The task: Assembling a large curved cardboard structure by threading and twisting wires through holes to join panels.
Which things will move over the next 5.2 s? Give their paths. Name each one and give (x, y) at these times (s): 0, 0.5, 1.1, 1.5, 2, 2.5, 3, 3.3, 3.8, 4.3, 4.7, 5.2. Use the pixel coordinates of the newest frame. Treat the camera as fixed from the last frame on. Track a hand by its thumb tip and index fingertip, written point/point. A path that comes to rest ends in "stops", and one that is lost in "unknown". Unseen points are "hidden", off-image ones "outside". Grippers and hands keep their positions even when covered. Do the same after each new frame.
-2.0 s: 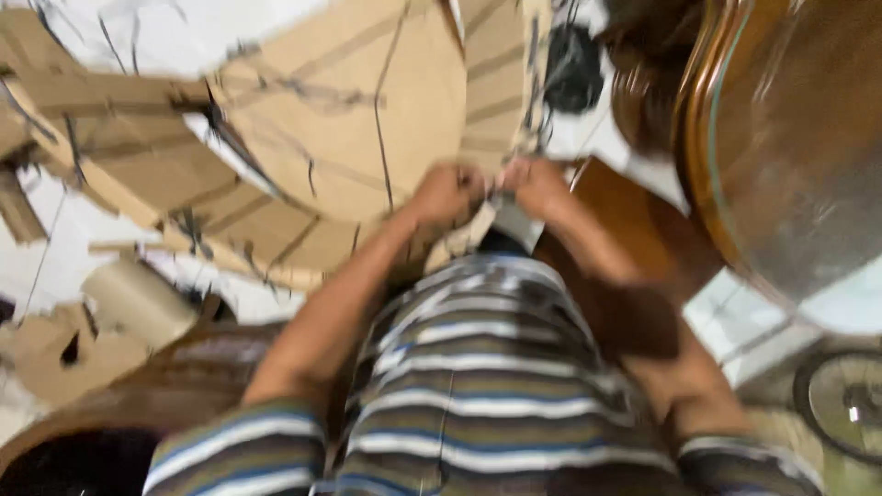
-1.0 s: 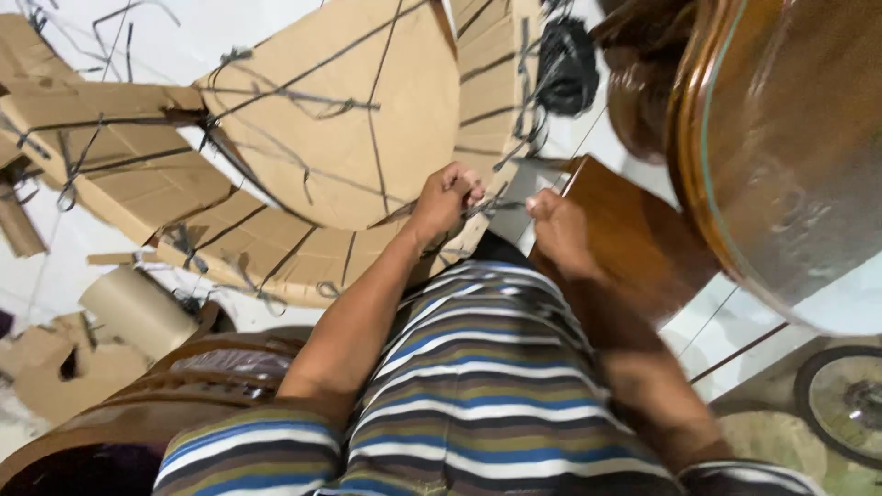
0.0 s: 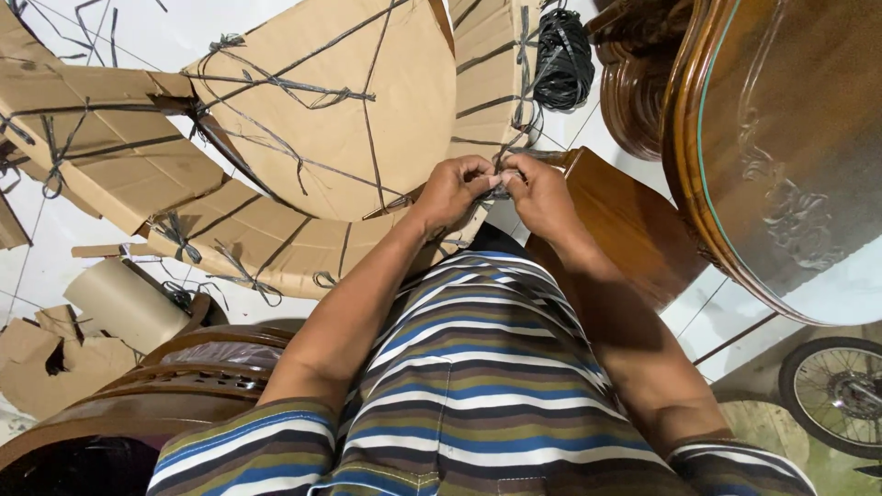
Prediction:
cardboard-wrapped curved chair: (338, 138) (338, 138) (338, 138) (338, 138) (338, 138) (338, 138) (338, 138) (338, 138) (338, 138) (339, 160) (302, 152) (290, 154)
black plastic twine piece: (498, 186) (489, 188) (493, 186) (490, 192) (490, 193) (494, 193) (490, 194) (491, 189) (450, 211) stops
long black plastic twine piece: (255, 72) (255, 72) (255, 72) (255, 72) (255, 72) (255, 72) (255, 72) (255, 72) (255, 72) (255, 72) (255, 72) (287, 138)
left hand: (497, 182)/(497, 180) (482, 168)/(479, 160) (484, 189)/(482, 146) (485, 188)/(485, 152) (488, 183)/(483, 180) (491, 183)/(487, 185) (486, 187)/(480, 192) (479, 191)/(472, 195) (339, 231)/(293, 211) (213, 240)/(163, 252) (190, 252)/(152, 264) (181, 253)/(145, 266)
right hand: (507, 178)/(498, 167) (486, 186)/(491, 183) (498, 177)/(499, 171) (497, 188)/(492, 179) (499, 190)/(495, 188) (500, 188)/(496, 187) (494, 188)/(496, 187) (506, 190)/(510, 195) (548, 197)/(544, 181) (374, 174)/(357, 148) (309, 183)/(296, 162) (298, 172)/(291, 147)

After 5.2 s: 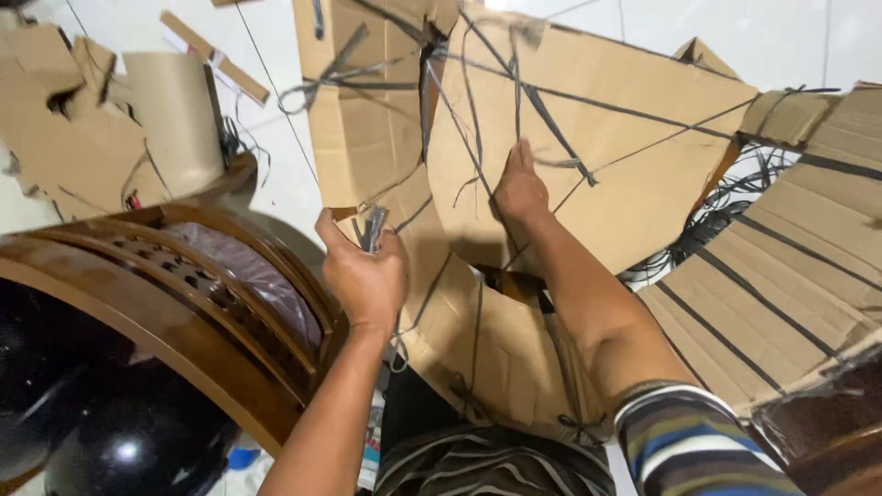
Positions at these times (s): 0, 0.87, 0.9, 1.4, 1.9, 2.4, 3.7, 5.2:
cardboard-wrapped curved chair: (551, 200) (567, 236) (567, 236) (567, 236) (567, 236) (567, 236) (577, 255) (553, 222)
long black plastic twine piece: (518, 131) outside outside (455, 444) (483, 403) (550, 423) (661, 325) (764, 426)
left hand: (385, 231)/(332, 208) outside outside (456, 474)/(482, 488) (164, 334)/(194, 332) (264, 187)/(275, 197) (482, 349)/(452, 325) outside/(719, 449)
right hand: (505, 182)/(516, 147) outside outside outside outside outside (739, 376)/(745, 368) outside/(847, 481)

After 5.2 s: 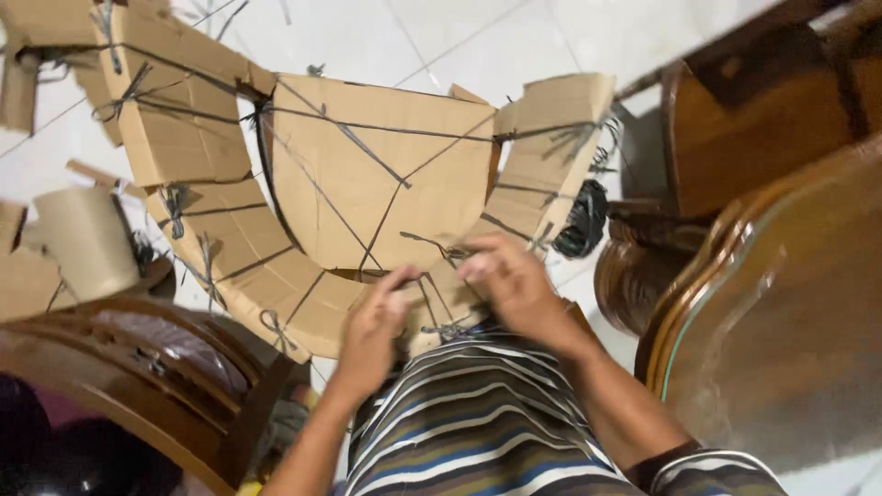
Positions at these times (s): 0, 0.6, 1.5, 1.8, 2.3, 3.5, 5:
long black plastic twine piece: (448, 252) (488, 218) (565, 229) (487, 208) (474, 202) (566, 194) (569, 177)
left hand: (394, 290)/(399, 265) (324, 222)/(348, 249) (546, 224)/(546, 234) (456, 199)/(466, 203) (479, 194)/(482, 198) (558, 177)/(554, 175) (558, 173)/(562, 169)
right hand: (482, 259)/(468, 250) (646, 196)/(635, 204) (586, 225)/(571, 232) (592, 209)/(589, 207) (526, 235)/(524, 239) (585, 195)/(576, 200) (581, 195)/(580, 200)

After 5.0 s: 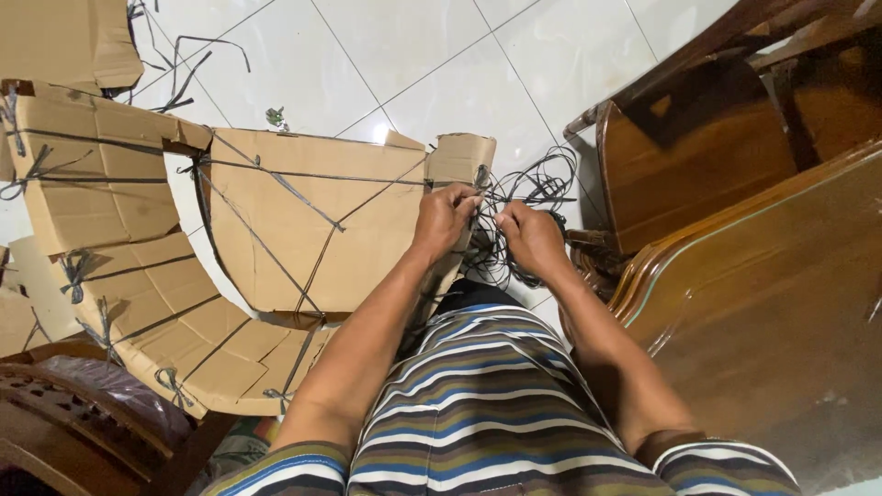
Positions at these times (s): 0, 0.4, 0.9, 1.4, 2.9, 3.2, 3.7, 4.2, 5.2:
long black plastic twine piece: (487, 204) (480, 198) (479, 196) (467, 198) (479, 221) (487, 209) (491, 205) (481, 205) (473, 206)
left hand: (475, 201)/(480, 197) (476, 210)/(475, 217) (468, 192)/(463, 204) (464, 191)/(461, 207) (439, 225)/(441, 236) (470, 199)/(477, 208) (485, 213)/(486, 207) (478, 206)/(481, 200) (468, 212)/(458, 168)
right hand: (498, 221)/(500, 226) (487, 194)/(485, 193) (493, 202)/(492, 202) (468, 210)/(471, 184) (509, 217)/(512, 224) (509, 214)/(510, 223) (506, 195)/(497, 200) (490, 205)/(478, 202) (481, 210)/(477, 200)

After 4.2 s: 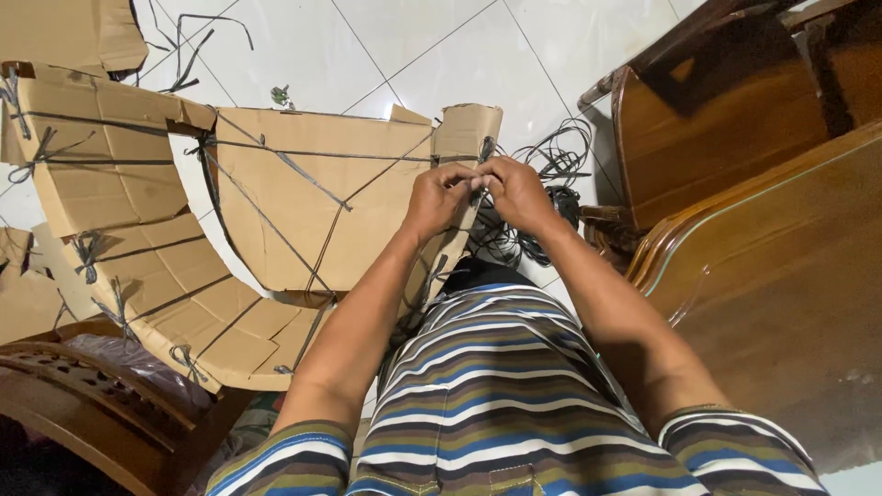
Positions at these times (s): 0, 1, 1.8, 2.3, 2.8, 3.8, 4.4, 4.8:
cardboard-wrapped curved chair: (309, 223) (309, 223) (309, 223) (309, 223) (309, 223) (301, 248) (280, 247) (280, 247)
long black plastic twine piece: (478, 180) (469, 183) (471, 181) (472, 182) (473, 182) (432, 203) stops
left hand: (475, 182)/(478, 176) (465, 189)/(453, 143) (471, 186)/(467, 182) (463, 178)/(463, 189) (456, 190)/(452, 197) (411, 334)/(384, 309) (291, 391)/(268, 371) (211, 442)/(189, 431)
right hand: (487, 181)/(474, 178) (478, 186)/(474, 176) (477, 181)/(474, 180) (476, 181)/(473, 180) (491, 182)/(489, 181) (490, 257)/(492, 252) (464, 312)/(465, 316) (443, 321)/(443, 319)

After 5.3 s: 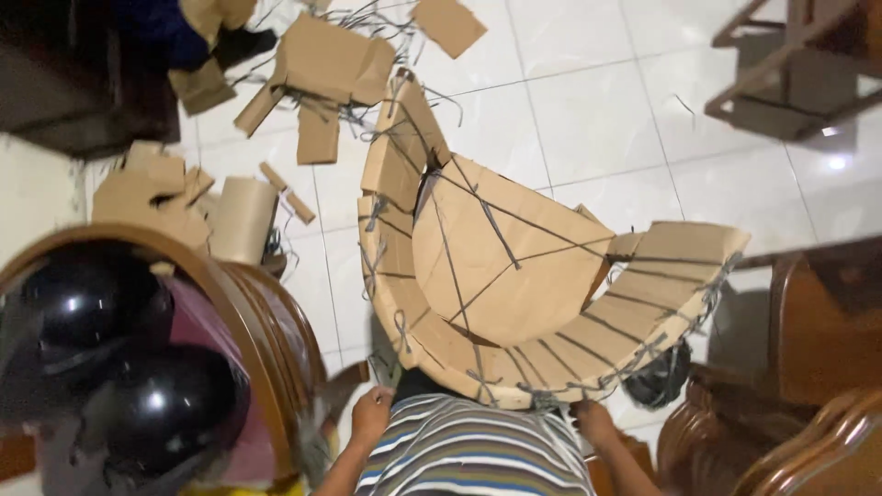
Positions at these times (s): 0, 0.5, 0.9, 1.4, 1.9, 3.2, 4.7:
left hand: (387, 391)/(391, 391) (367, 312)/(363, 341) (388, 295)/(392, 295) (386, 295)/(387, 293) (388, 301)/(383, 311) (447, 308)/(410, 315) (413, 298)/(396, 322)
right hand: (577, 403)/(568, 403) (518, 452)/(513, 446) (491, 470)/(487, 460) (484, 467)/(477, 463) (499, 464)/(494, 451) (536, 399)/(529, 415) (527, 384)/(510, 405)

